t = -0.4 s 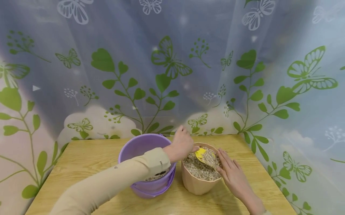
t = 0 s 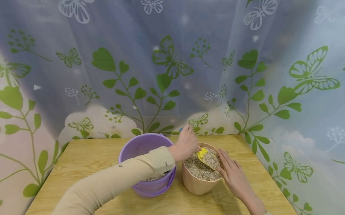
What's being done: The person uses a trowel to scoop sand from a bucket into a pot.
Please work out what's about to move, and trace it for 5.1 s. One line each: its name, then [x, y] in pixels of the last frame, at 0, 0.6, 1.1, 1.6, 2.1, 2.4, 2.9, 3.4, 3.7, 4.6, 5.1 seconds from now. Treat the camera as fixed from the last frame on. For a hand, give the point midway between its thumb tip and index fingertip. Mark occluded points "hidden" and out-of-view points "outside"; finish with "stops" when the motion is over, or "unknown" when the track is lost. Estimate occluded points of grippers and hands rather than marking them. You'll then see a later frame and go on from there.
yellow plastic trowel: [201, 153] [197, 153] [189, 150] [185, 149] [184, 147] [182, 144] [177, 141] [161, 147] [151, 147] [144, 151] [142, 156]
left hand: [193, 147] [188, 146] [182, 144] [177, 142] [176, 140] [174, 135] [166, 134] [150, 141] [140, 142] [136, 145] [136, 143]

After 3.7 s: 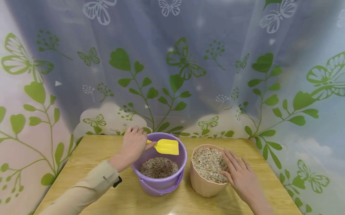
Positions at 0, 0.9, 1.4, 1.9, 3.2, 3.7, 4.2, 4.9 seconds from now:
yellow plastic trowel: [161, 146] [154, 150] [152, 154] [151, 160] [159, 166] [162, 164] [162, 158] [155, 153]
left hand: [151, 141] [147, 143] [147, 141] [149, 147] [157, 153] [157, 152] [154, 149] [145, 147]
right hand: [217, 159] [180, 153] stops

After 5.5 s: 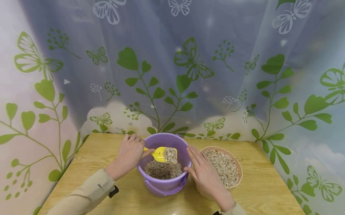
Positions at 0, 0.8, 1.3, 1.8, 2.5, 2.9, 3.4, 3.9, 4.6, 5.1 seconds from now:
yellow plastic trowel: [158, 153] [159, 154] [164, 150] [175, 145] [201, 145] [212, 150] [216, 155] [215, 153] [207, 148] [204, 150]
left hand: [149, 148] [150, 149] [154, 145] [165, 140] [190, 137] [201, 142] [207, 147] [207, 146] [199, 142] [193, 138]
right hand: [187, 155] [228, 163] [230, 164] stops

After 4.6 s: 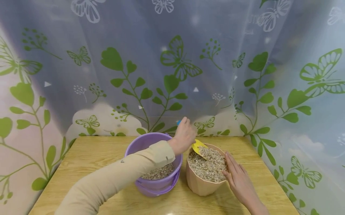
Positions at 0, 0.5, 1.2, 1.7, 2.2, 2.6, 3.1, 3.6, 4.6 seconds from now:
yellow plastic trowel: [197, 146] [194, 148] [188, 140] [179, 141] [164, 145] [154, 149] [147, 156] [149, 162] [156, 166]
left hand: [190, 140] [183, 136] [178, 135] [168, 134] [153, 138] [144, 145] [140, 147] [145, 148] [155, 154]
right hand: [220, 159] [221, 159] [220, 159] [220, 159] [209, 159] [183, 154] [176, 153] stops

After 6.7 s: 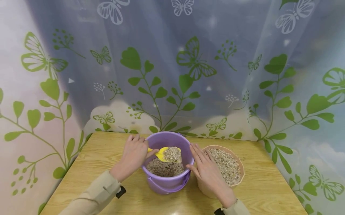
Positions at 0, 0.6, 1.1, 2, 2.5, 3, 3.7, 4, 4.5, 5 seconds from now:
yellow plastic trowel: [162, 153] [162, 153] [162, 152] [186, 145] [208, 148] [220, 156] [222, 161] stops
left hand: [152, 149] [151, 149] [152, 148] [175, 141] [196, 143] [208, 149] [210, 154] [209, 154] [210, 157] [213, 156]
right hand: [188, 152] [215, 154] [234, 161] [236, 162] [236, 165] stops

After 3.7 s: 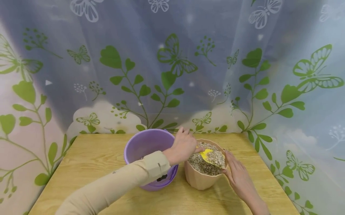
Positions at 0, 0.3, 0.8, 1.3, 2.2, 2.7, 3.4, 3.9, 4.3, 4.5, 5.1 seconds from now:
yellow plastic trowel: [206, 154] [204, 154] [205, 154] [205, 155] [198, 154] [193, 153] [188, 150] [189, 147] [186, 141] [185, 138] [162, 138]
left hand: [195, 148] [193, 149] [195, 151] [198, 150] [190, 150] [183, 149] [177, 140] [179, 135] [176, 129] [174, 132] [153, 134]

